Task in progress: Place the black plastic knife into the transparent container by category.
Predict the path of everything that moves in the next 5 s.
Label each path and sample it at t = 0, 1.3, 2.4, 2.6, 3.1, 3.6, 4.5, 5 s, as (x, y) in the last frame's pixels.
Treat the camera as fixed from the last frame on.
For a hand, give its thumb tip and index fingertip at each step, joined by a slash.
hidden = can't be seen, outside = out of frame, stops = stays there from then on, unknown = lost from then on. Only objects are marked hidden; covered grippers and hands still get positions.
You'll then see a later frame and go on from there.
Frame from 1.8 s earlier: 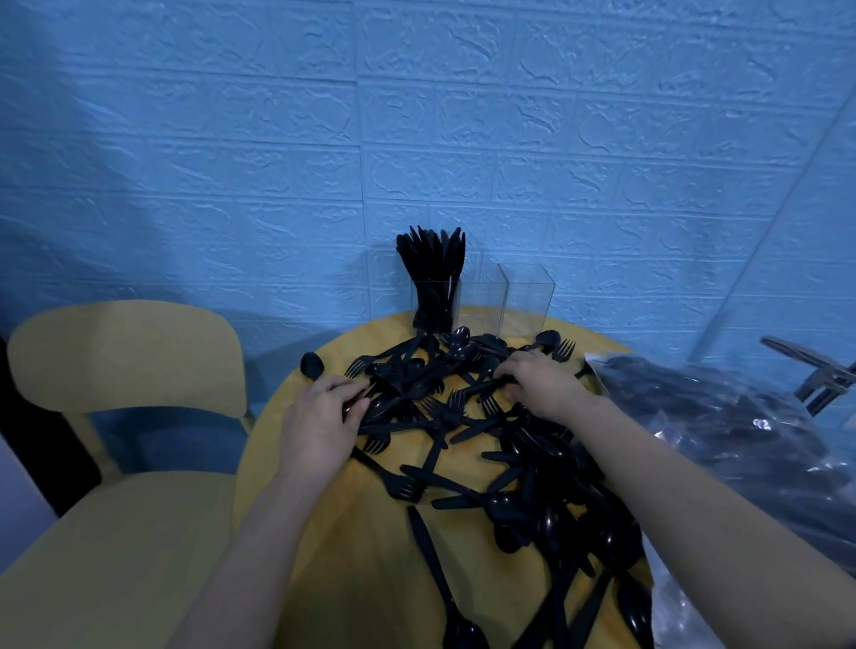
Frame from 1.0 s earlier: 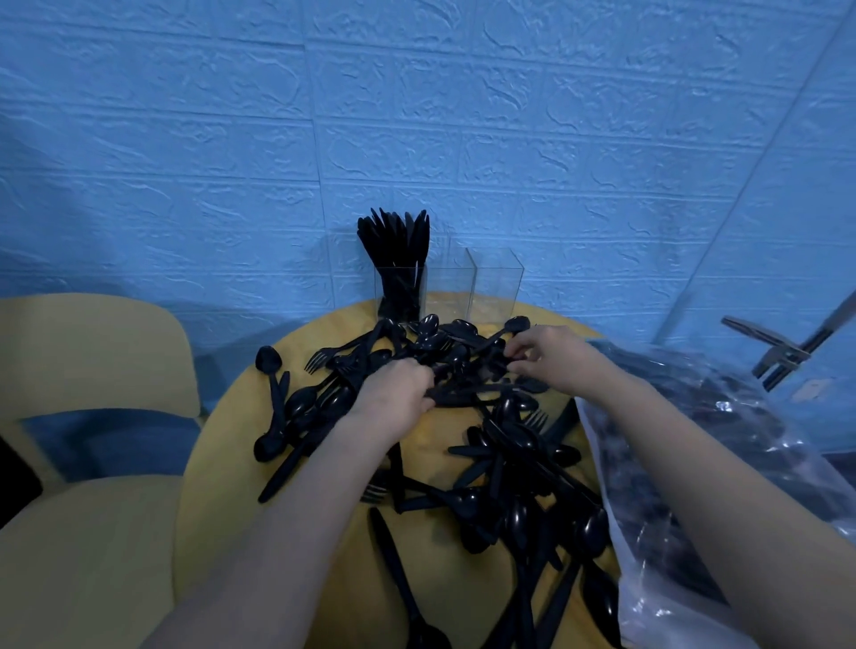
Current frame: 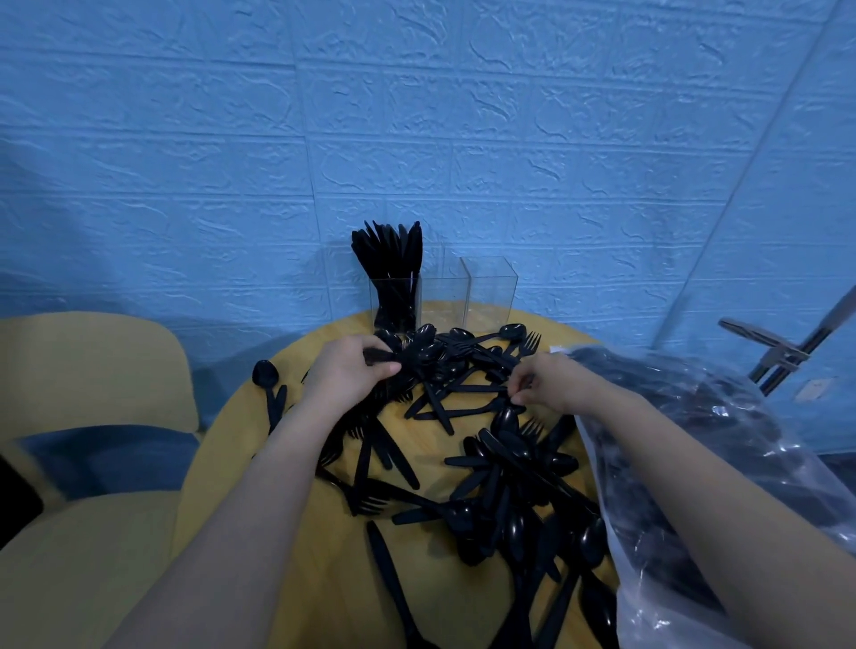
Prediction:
bunch of black plastic knives: hidden hidden (512, 318) (514, 315) (462, 312) (417, 319) (473, 382) (498, 389)
black plastic knife: hidden hidden hidden hidden (518, 394) (496, 324) (491, 373) hidden
left hand: (398, 361)/(394, 356) (455, 360)/(467, 347) (499, 343)/(505, 337) (501, 331)/(498, 328) (456, 330)/(462, 331) (421, 338)/(425, 329) (482, 404)/(487, 387) (501, 427)/(515, 404)
right hand: (512, 399)/(510, 398) (548, 335)/(533, 339) (546, 391)/(529, 383) (562, 441)/(544, 423) (525, 376)/(517, 367) (520, 346)/(519, 343) (494, 392)/(489, 395) (494, 407)/(496, 412)

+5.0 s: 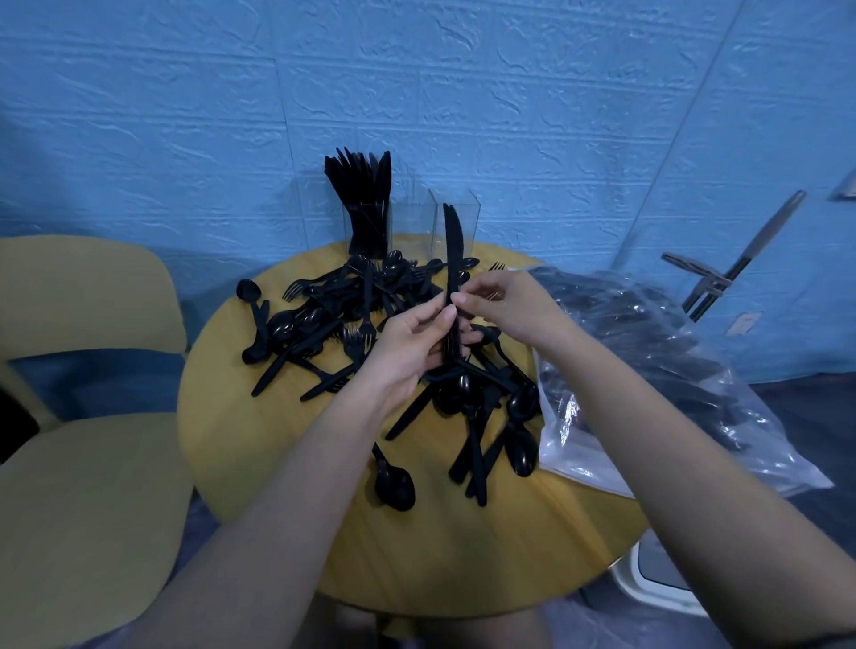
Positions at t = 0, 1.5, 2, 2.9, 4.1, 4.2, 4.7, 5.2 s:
bunch of black plastic knives: (453, 281) (401, 318) (421, 340) (410, 331) (431, 341) (423, 339) (411, 331) (403, 332)
black plastic knife: (475, 435) (475, 435) (475, 435) (457, 396) hidden hidden hidden hidden
black plastic knife: hidden hidden hidden hidden hidden hidden (506, 339) (502, 262)
left hand: (455, 310)/(466, 292) (407, 342)/(420, 335) (427, 369)/(441, 353) (417, 358)/(432, 345) (433, 373)/(449, 356) (429, 367)/(442, 350) (419, 360)/(431, 346) (414, 354)/(426, 341)
right hand: (450, 296)/(452, 303) (480, 308)/(444, 321) (433, 316)/(424, 304) (498, 352)/(494, 354) (439, 281)/(452, 260) (470, 299)/(481, 291) (496, 351)/(517, 347) (521, 267)/(520, 263)

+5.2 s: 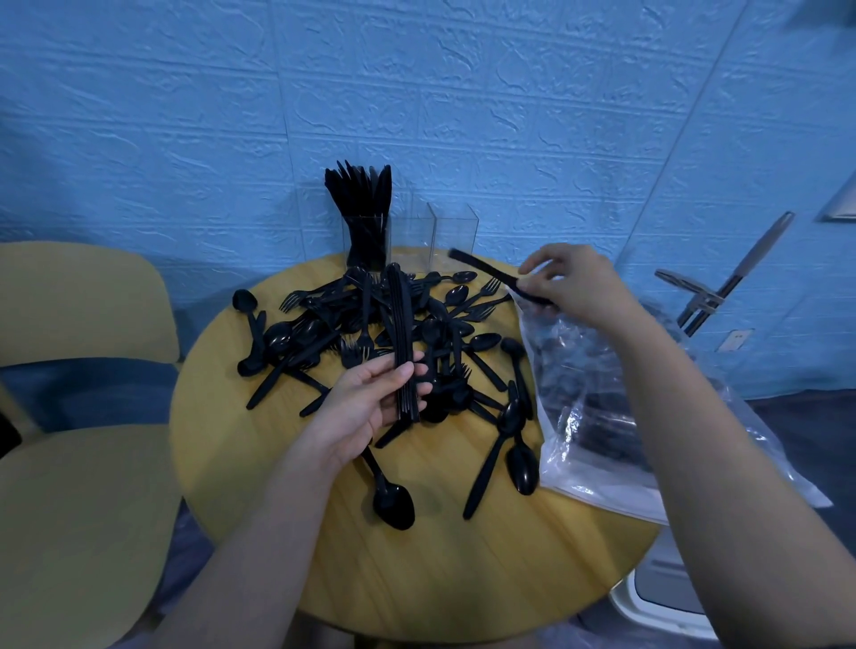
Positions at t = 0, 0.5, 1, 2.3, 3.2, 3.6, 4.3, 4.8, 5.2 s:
bunch of black plastic knives: (403, 345) (413, 352) (416, 358) (354, 325) (344, 323) (348, 321) (345, 268) (363, 281) (360, 282)
black plastic knife: (502, 277) (448, 343) (424, 350) hidden hidden hidden hidden hidden hidden
left hand: (413, 368)/(426, 354) (412, 370)/(438, 363) (419, 384)/(443, 372) (367, 346)/(381, 330) (359, 338)/(372, 323) (363, 336)/(376, 322) (361, 286)/(371, 274) (375, 298)/(385, 285) (373, 299)/(382, 286)
right hand: (520, 282)/(520, 279) (484, 331)/(475, 323) (443, 321)/(433, 309) (427, 392)/(427, 366) (413, 410)/(428, 417) (419, 334)/(426, 309) (478, 315)/(471, 318) (452, 337)/(456, 341) (427, 349)/(446, 335)

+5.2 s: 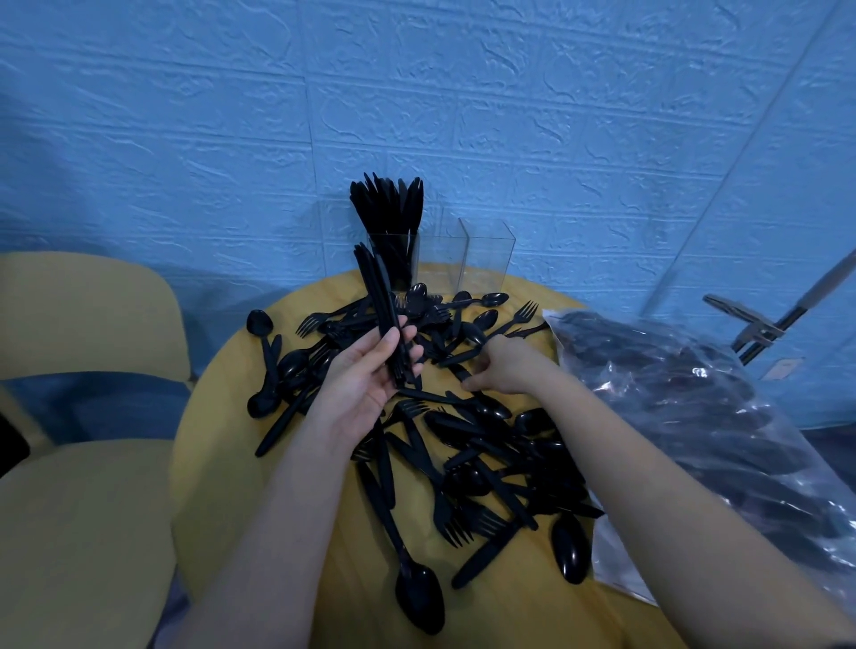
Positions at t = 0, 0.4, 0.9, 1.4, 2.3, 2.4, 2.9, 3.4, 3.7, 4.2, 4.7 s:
bunch of black plastic knives: (387, 314) (393, 315) (396, 313) (427, 319) (413, 317) (412, 317) (408, 317) (397, 314) (399, 313) (392, 314) (419, 311)
black plastic knife: (465, 379) (477, 373) (495, 341) (441, 314) hidden hidden hidden hidden hidden hidden hidden
black plastic knife: hidden hidden hidden hidden hidden hidden (477, 418) (477, 418) (486, 416) (488, 420) (454, 318)
black plastic spoon: hidden hidden hidden hidden (498, 449) (498, 452) (492, 388) (428, 425) (428, 425) hidden hidden
left hand: (400, 335)/(411, 320) (405, 336)/(416, 321) (409, 338)/(422, 322) (434, 351)/(446, 336) (426, 351)/(435, 336) (426, 351)/(435, 336) (423, 348)/(432, 332) (411, 339)/(419, 324) (415, 340)/(422, 325) (409, 342)/(417, 324) (431, 352)/(438, 335)
right hand: (456, 385)/(476, 369) (473, 379)/(485, 374) (477, 319)/(493, 313) (426, 287)/(437, 280) (471, 435)/(462, 420) (465, 441)/(464, 428) (471, 342)/(483, 346) (430, 365)/(431, 377) (486, 421)/(488, 407) (487, 421)/(492, 417) (450, 309)/(448, 313)

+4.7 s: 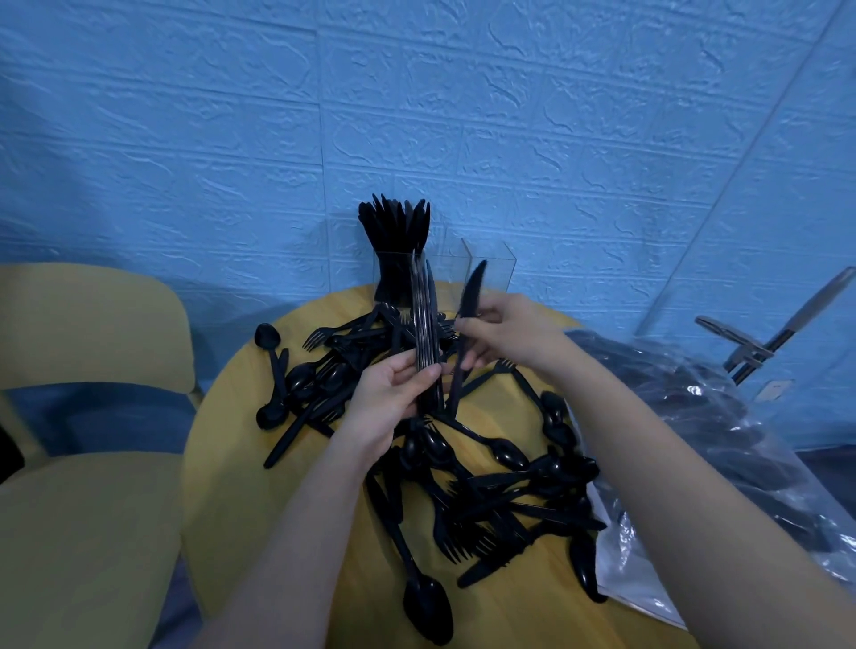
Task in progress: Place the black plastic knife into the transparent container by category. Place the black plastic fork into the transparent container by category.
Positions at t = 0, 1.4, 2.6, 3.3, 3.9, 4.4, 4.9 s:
bunch of black plastic knives: (425, 328) (454, 193) (397, 242) stops
left hand: (437, 367)/(444, 351) (383, 262)/(390, 236) (405, 347)/(412, 333) (361, 327)/(378, 305) (385, 349)/(406, 330) (387, 464)/(409, 453) (391, 533)/(417, 526)
right hand: (456, 326)/(454, 330) (447, 179)/(458, 184) (465, 340)/(458, 328) (485, 381)/(469, 372) (491, 394)/(468, 390) (463, 512)/(459, 483) (449, 550)/(443, 534)

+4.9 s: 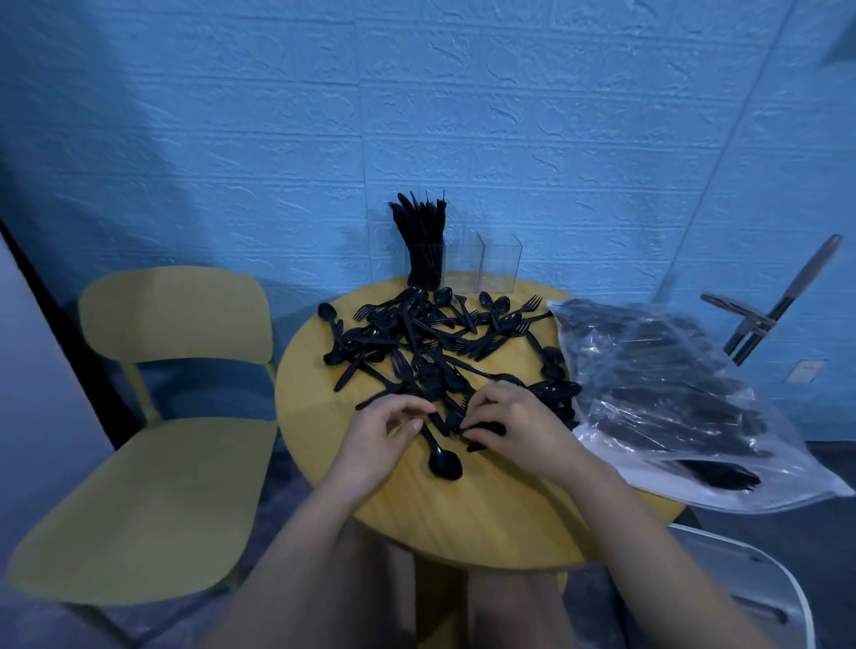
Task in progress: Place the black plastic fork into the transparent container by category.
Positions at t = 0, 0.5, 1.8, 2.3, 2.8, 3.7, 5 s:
black plastic fork: (455, 415) (453, 420) (371, 376) (383, 380) (385, 382) (419, 399) (424, 415)
black plastic fork: hidden hidden (418, 367) (401, 368) (405, 367) (421, 397) (424, 413)
black plastic fork: hidden hidden hidden hidden hidden (477, 416) (424, 412)
left hand: (420, 419)/(437, 409) (447, 385)/(446, 348) (374, 376)/(388, 376) (386, 378)/(399, 371) (388, 377)/(404, 366) (424, 406)/(436, 380) (422, 406)/(442, 398)
right hand: (461, 433)/(458, 425) (469, 324)/(470, 335) (423, 363)/(431, 364) (397, 365)/(397, 368) (402, 363)/(401, 367) (444, 382)/(448, 386) (440, 356)/(428, 349)

